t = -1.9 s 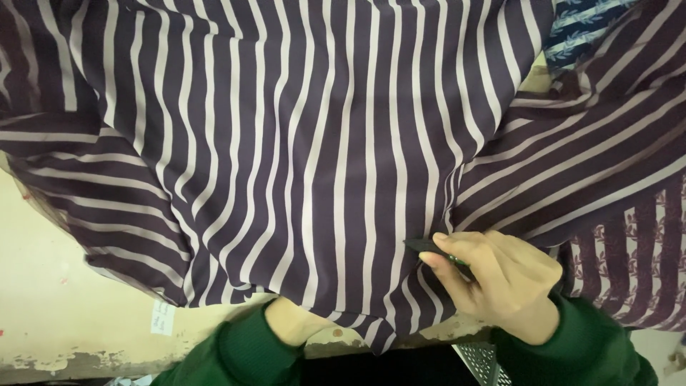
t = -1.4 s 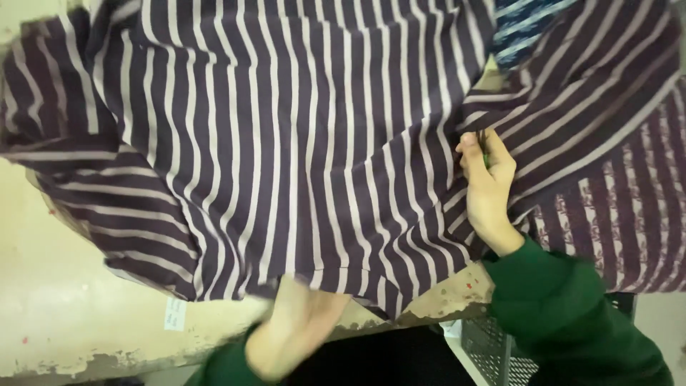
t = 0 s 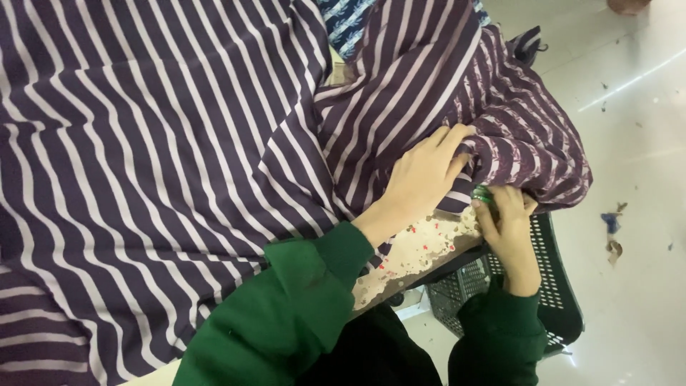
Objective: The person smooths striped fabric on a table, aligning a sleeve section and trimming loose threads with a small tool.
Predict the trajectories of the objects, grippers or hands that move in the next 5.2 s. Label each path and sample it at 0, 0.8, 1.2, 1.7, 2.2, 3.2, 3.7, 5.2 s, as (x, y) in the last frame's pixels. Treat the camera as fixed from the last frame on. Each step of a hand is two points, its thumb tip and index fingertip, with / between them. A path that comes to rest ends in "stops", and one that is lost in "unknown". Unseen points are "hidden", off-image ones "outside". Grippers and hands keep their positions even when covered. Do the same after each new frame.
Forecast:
purple dress with white stripes: (171, 161) (171, 161) (183, 179) (196, 171) (197, 150) (163, 123) (177, 156) (157, 171)
left hand: (469, 156)/(473, 132) (96, 365)/(99, 364) (190, 336)/(177, 316) (53, 364)/outside outside outside outside (284, 262)/(241, 216)
right hand: (475, 204)/(483, 188) (532, 227)/(522, 242) (312, 278)/(296, 269) (323, 232)/(337, 177) outside/(301, 3) outside (286, 28)/outside (316, 201)/(316, 171)

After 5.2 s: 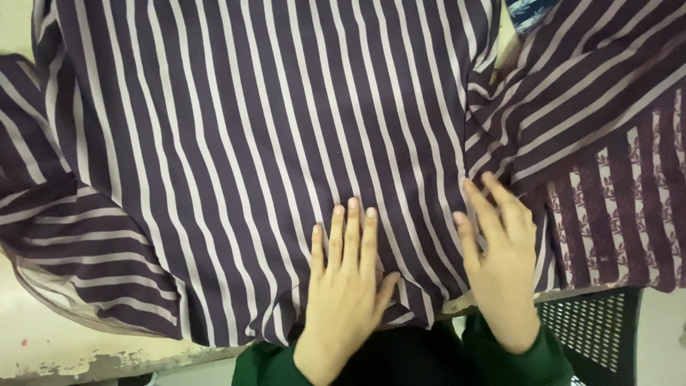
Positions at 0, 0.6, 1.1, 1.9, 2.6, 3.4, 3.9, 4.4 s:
purple dress with white stripes: (289, 129) (279, 138) (275, 145) stops
left hand: (397, 271)/(372, 210) (418, 272)/(393, 216) (417, 273)/(396, 218) (417, 272)/(395, 217) (419, 273)/(398, 218) (378, 268)/(343, 214) stops
right hand: (457, 217)/(468, 183) (422, 230)/(413, 217) (419, 231)/(417, 218) (430, 224)/(424, 208) (454, 214)/(447, 203) (372, 258)/(377, 210) (383, 245)/(366, 236) (398, 242)/(379, 229)

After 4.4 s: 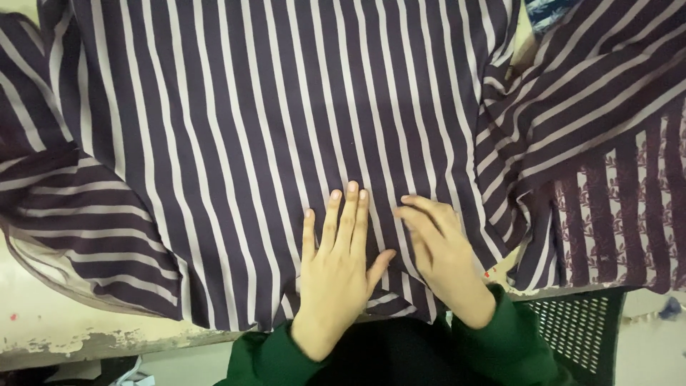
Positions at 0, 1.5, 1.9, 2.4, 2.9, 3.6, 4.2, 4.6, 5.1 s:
purple dress with white stripes: (295, 123) (295, 123) (295, 123) (296, 136) (298, 140) (298, 145) (304, 157) (302, 153) (316, 154)
left hand: (395, 248)/(364, 192) (392, 249)/(364, 192) (396, 250)/(364, 191) (320, 294)/(322, 275) (274, 284)/(288, 271) (338, 303)/(333, 286) (334, 291)/(339, 287) (237, 308)/(237, 305) (313, 276)/(337, 251)
right hand: (415, 225)/(398, 210) (411, 229)/(396, 202) (437, 226)/(452, 178) (380, 278)/(379, 255) (377, 241)/(357, 229) (358, 302)/(354, 282) (363, 290)/(351, 281) (429, 270)/(424, 259) (404, 267)/(397, 257)

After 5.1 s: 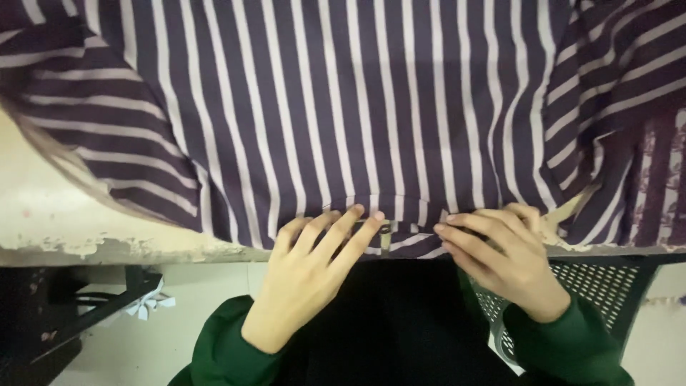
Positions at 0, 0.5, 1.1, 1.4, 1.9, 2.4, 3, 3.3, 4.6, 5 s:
purple dress with white stripes: (354, 96) (338, 81) (349, 85) (341, 76) (319, 75) (320, 66) (304, 78) (326, 81) (468, 11) (450, 31)
left hand: (342, 241)/(373, 215) (410, 253)/(419, 227) (471, 243)/(470, 228) (481, 341)/(508, 286) (208, 275)/(195, 249) (200, 237)/(196, 224) (202, 306)/(208, 278) (137, 199)/(83, 141) (214, 253)/(259, 191) (212, 193)/(240, 189)
right hand: (444, 239)/(439, 228) (612, 218)/(599, 215) (572, 220)/(572, 205) (586, 206)/(582, 204) (300, 293)/(288, 261) (341, 222)/(331, 202) (380, 309)/(356, 270) (298, 246)/(300, 172) (304, 230)/(318, 181) (318, 237)/(307, 209)

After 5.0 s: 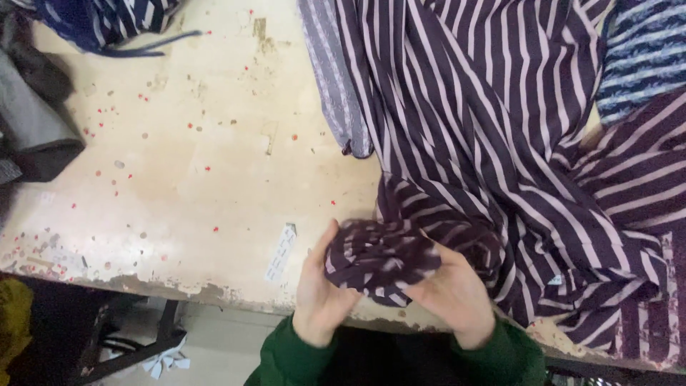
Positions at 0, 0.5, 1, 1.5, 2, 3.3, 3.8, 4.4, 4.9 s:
purple dress with white stripes: (498, 150) (496, 153) (502, 157) (509, 162) (481, 153) (472, 152) (495, 141) (495, 140) (501, 141)
left hand: (336, 228)/(358, 227) (361, 258)/(347, 197) (387, 281)/(380, 242) (180, 222)/(195, 223) (212, 208)/(204, 198) (264, 247)/(261, 241) (314, 266)/(318, 257) (201, 275)/(220, 278) (87, 368)/(96, 383)
right hand: (395, 275)/(390, 253) (413, 259)/(389, 257) (420, 260)/(402, 247) (540, 264)/(508, 241) (444, 218)/(418, 191) (405, 260)/(389, 220) (360, 218)/(346, 211) (399, 162)/(371, 166) (395, 163)/(383, 161)

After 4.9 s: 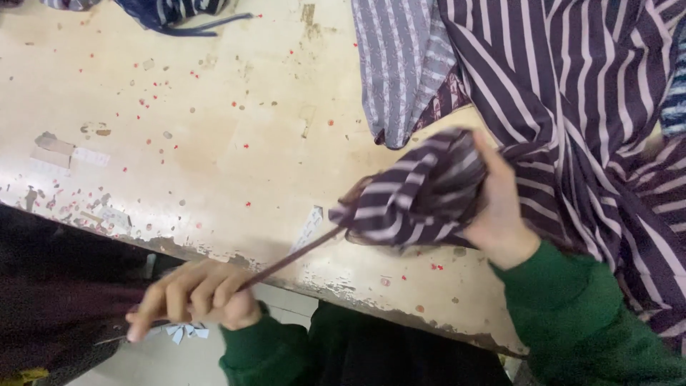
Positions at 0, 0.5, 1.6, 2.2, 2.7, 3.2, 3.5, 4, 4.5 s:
purple dress with white stripes: (563, 139) (567, 134) (525, 136) (518, 141) (473, 160) (493, 169) (502, 174) (507, 185) (505, 190)
left hand: (141, 312)/(148, 325) (368, 278)/(338, 224) (173, 249)/(180, 238) (209, 183)/(213, 183) (212, 199)/(204, 200) (246, 214)/(245, 202) (218, 212)/(217, 204) (206, 211)/(214, 208) (211, 211)/(215, 206)
right hand: (444, 155)/(431, 152) (422, 199)/(401, 180) (522, 156)/(521, 156) (525, 184)/(524, 154) (507, 247)/(511, 198) (509, 281)/(524, 234) (554, 256)/(555, 241) (543, 290)/(542, 267) (514, 308)/(509, 280)

